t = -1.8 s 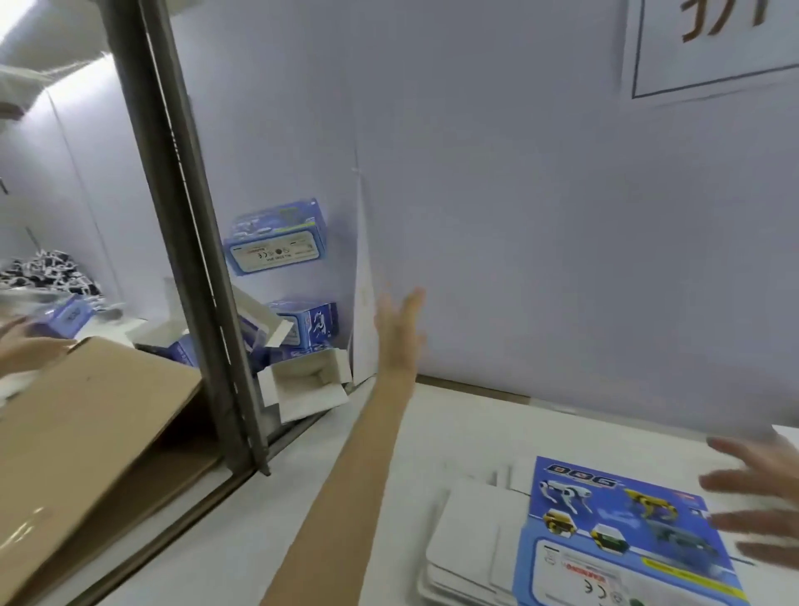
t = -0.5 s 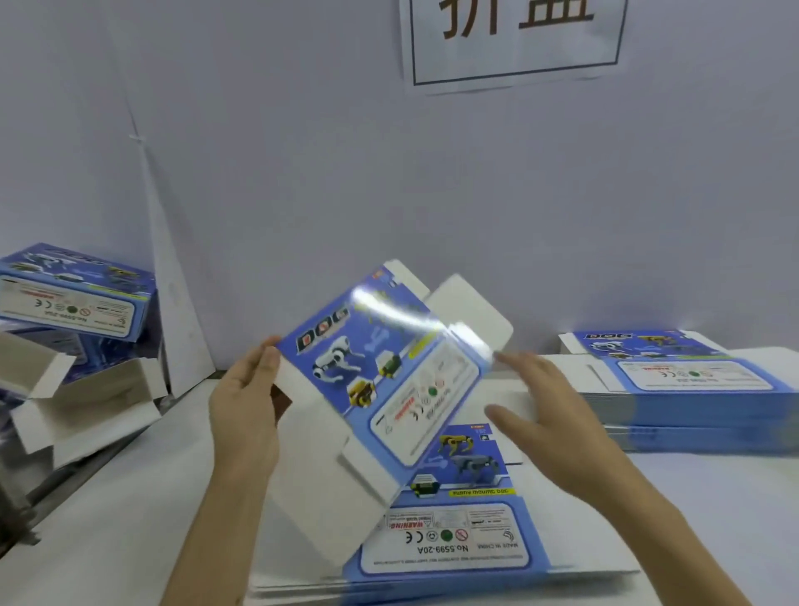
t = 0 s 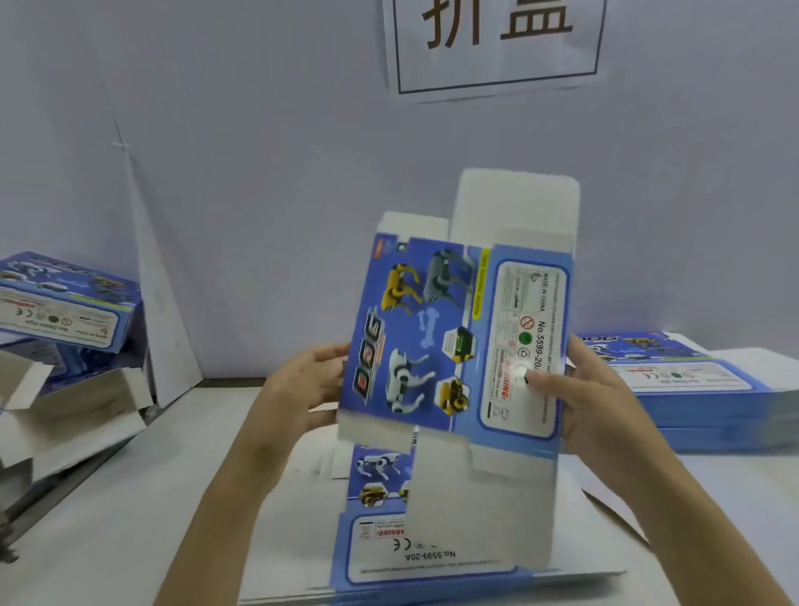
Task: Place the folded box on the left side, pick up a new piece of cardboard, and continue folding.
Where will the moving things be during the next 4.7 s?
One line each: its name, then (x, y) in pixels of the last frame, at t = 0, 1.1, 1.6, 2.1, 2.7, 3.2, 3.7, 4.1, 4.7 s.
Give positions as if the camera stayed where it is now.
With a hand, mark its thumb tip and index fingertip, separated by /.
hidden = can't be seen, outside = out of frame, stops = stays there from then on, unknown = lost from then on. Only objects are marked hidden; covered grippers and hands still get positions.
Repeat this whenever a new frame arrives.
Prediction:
blue robot dog carton: (456, 344) (440, 373) (464, 373) (476, 385) (471, 389) (469, 389) (471, 389) (464, 408) (483, 368)
left hand: (344, 362)/(357, 350) (396, 354)/(392, 326) (399, 356)/(403, 315) (429, 365)/(412, 343) (414, 376)/(396, 360) (405, 373)/(392, 354) (408, 370)/(396, 355) (442, 374)/(388, 330) (438, 450)/(394, 300)
right hand: (521, 374)/(521, 329) (472, 382)/(489, 323) (510, 348)/(506, 342) (504, 363)/(520, 396) (531, 355)/(514, 355) (518, 358)/(506, 357) (515, 358)/(506, 356) (489, 372)/(476, 360) (664, 310)/(527, 288)

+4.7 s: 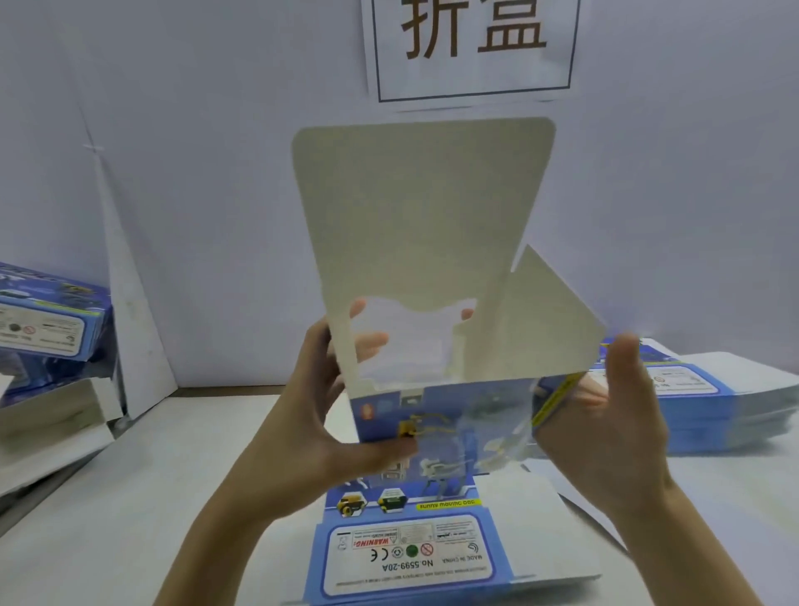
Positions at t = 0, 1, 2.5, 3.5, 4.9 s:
blue robot dog carton: (449, 381) (448, 397) (408, 411) (414, 368) (406, 370)
left hand: (411, 462)/(368, 310) (416, 469)/(396, 353) (320, 376)/(328, 409) (459, 448)/(343, 309) (422, 482)/(348, 287)
right hand: (625, 322)/(498, 298) (494, 361)/(463, 364) (470, 394)/(483, 441) (441, 382)/(454, 415) (541, 336)/(527, 321)

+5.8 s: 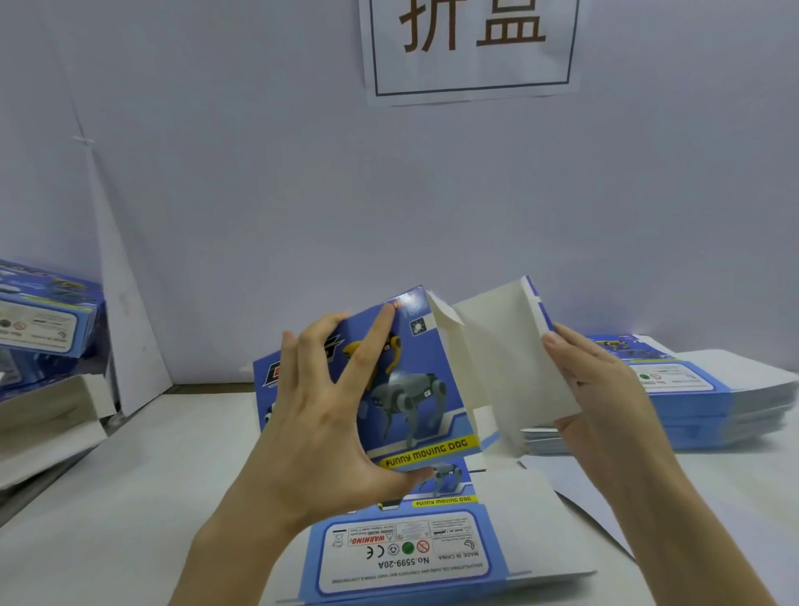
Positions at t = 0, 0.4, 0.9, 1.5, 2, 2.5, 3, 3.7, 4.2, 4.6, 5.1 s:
blue robot dog carton: (381, 387) (377, 394) (385, 390) (375, 395) (369, 395) (355, 377) (352, 399) (395, 374) (431, 474) (416, 478) (407, 465)
left hand: (443, 478)/(391, 304) (436, 481)/(395, 312) (449, 473)/(395, 307) (468, 470)/(415, 315) (442, 474)/(407, 310) (428, 444)/(368, 295) (420, 474)/(406, 318) (370, 381)/(346, 335) (409, 445)/(384, 352) (383, 463)/(368, 370) (388, 456)/(370, 377)
right hand: (539, 334)/(517, 324) (545, 317)/(518, 340) (557, 330)/(511, 305) (478, 348)/(464, 293) (413, 390)/(446, 291) (434, 411)/(442, 304) (427, 401)/(452, 303) (465, 424)/(465, 362) (499, 353)/(472, 340) (503, 368)/(459, 357) (471, 382)/(451, 389)

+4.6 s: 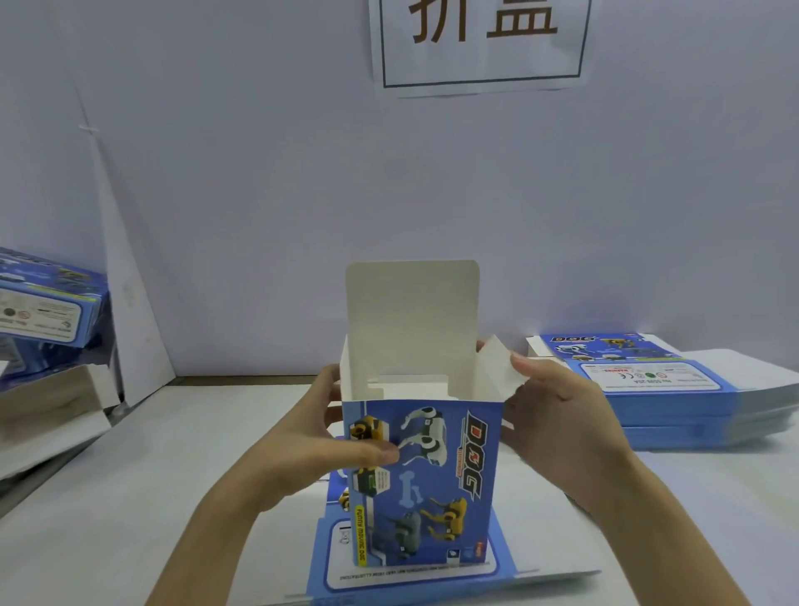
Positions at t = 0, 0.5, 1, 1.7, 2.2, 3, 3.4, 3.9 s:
blue robot dog carton: (422, 472) (412, 460) (413, 465) (421, 472) (428, 467) (430, 461) (435, 458) (444, 455)
left hand: (389, 456)/(373, 364) (394, 450)/(375, 371) (406, 450)/(381, 369) (347, 356)/(380, 357) (347, 394)/(384, 398) (395, 364)/(361, 332) (471, 489)/(348, 332) (487, 480)/(373, 360)
right hand: (511, 364)/(466, 352) (478, 377)/(456, 384) (459, 381)/(441, 385) (481, 372)/(472, 377) (489, 380)/(470, 398) (486, 369)/(475, 382) (482, 367)/(492, 385) (508, 265)/(508, 285)

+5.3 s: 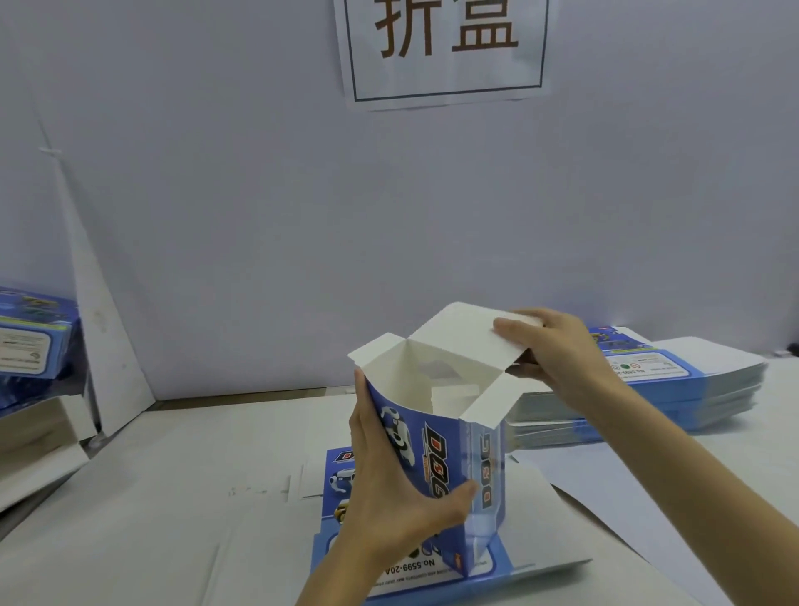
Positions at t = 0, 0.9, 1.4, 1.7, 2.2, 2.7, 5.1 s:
blue robot dog carton: (439, 456) (440, 456) (448, 449) (435, 452) (408, 421) (412, 423) (435, 412)
left hand: (481, 487)/(370, 369) (480, 491)/(372, 378) (475, 518)/(395, 416) (440, 486)/(399, 437) (396, 441)/(385, 417) (387, 443)/(390, 435) (400, 410)/(385, 369)
right hand: (497, 324)/(493, 320) (489, 314)/(473, 300) (479, 306)/(484, 303) (475, 301)/(466, 295) (456, 393)/(467, 360) (433, 459)/(466, 396) (432, 464)/(441, 411)

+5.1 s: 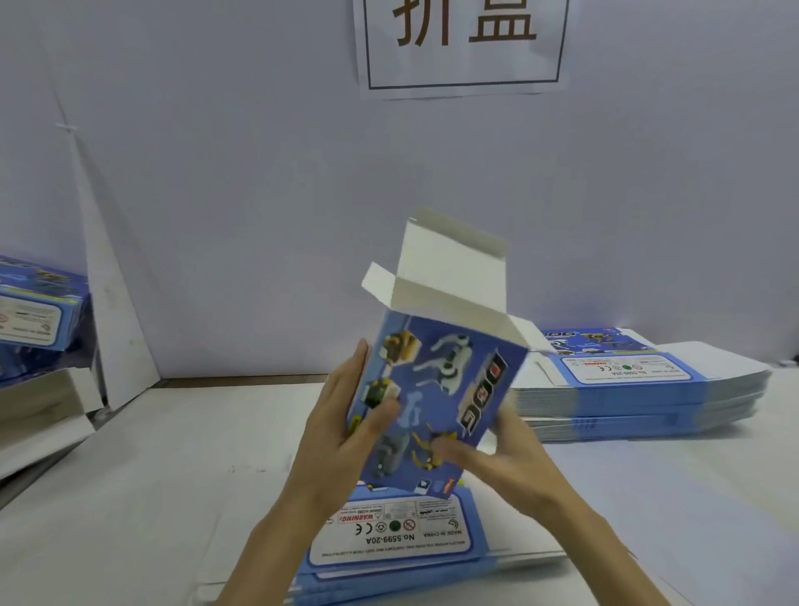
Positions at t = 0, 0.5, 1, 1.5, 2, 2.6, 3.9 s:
blue robot dog carton: (434, 400) (403, 364) (389, 366) (461, 359) (423, 366) (433, 356) hidden
flat blue cardboard blank: (390, 515) (390, 515) (390, 515) (390, 515) (390, 515) (390, 515) (382, 487)
left hand: (399, 395)/(387, 356) (359, 363)/(381, 376) (361, 372)/(362, 355) (437, 422)/(437, 345) (378, 374)/(400, 393) (371, 427)/(365, 345) (367, 451)/(326, 421)
right hand: (429, 449)/(439, 400) (454, 406)/(464, 336) (437, 400)/(419, 364) (433, 389)/(483, 317) (461, 374)/(473, 338) (465, 398)/(463, 340) (406, 525)/(388, 477)

